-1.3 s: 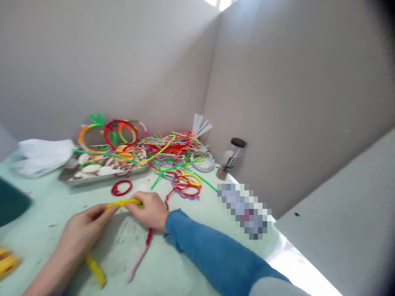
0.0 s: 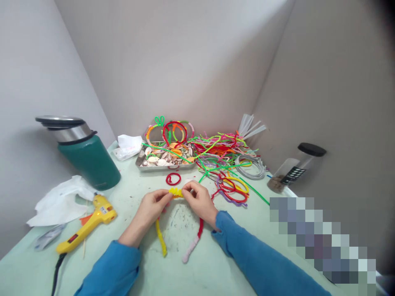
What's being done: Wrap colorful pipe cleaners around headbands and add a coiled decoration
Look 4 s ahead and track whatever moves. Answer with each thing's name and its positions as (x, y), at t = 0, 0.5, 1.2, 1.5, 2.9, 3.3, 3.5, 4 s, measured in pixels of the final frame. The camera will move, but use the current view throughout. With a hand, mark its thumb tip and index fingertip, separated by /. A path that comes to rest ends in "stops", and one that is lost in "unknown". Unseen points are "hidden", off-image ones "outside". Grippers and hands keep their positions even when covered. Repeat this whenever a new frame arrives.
left hand: (175, 195)/(174, 198) (170, 189)/(171, 190) (174, 191)/(172, 193) (176, 194)/(175, 201) (181, 197)/(178, 204) (180, 196)/(176, 204) (181, 198)/(177, 205) (181, 198)/(181, 198)
right hand: (185, 191)/(183, 194) (179, 196)/(178, 189) (183, 193)/(182, 197) (182, 195)/(181, 200) (180, 196)/(181, 200) (180, 196)/(181, 199) (180, 197)/(180, 202) (182, 193)/(183, 196)

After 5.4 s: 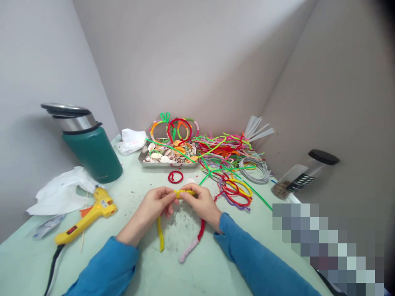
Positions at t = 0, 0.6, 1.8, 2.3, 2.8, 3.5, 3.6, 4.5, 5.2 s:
right hand: (182, 194)/(180, 194) (182, 195)/(182, 199) (183, 199)/(183, 201) (183, 198)/(182, 200) (182, 201)/(182, 204) (180, 202)/(178, 202) (181, 203)/(177, 194) (181, 202)/(180, 202) (182, 199)/(180, 202)

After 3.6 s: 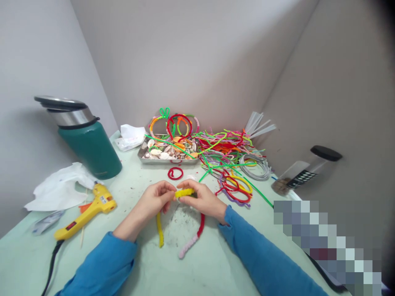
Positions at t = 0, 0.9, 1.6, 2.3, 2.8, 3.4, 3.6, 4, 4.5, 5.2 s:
right hand: (181, 199)/(177, 191) (181, 198)/(180, 198) (181, 196)/(179, 198) (184, 194)/(182, 196) (184, 191)/(181, 193) (183, 188)/(181, 191) (183, 187)/(180, 186) (183, 189)/(182, 191) (184, 186)/(184, 186) (183, 189)/(179, 190)

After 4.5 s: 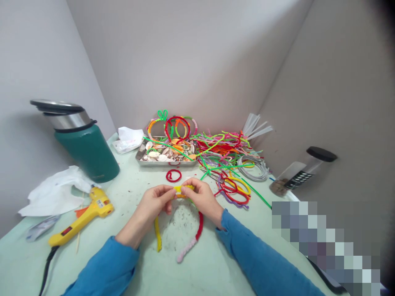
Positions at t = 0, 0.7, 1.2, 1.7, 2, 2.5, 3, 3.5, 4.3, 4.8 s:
right hand: (182, 189)/(182, 189) (181, 191)/(177, 192) (181, 192)/(180, 196) (181, 190)/(179, 192) (181, 191)/(179, 194) (180, 195)/(180, 199) (181, 192)/(180, 193) (180, 192)/(181, 196) stops

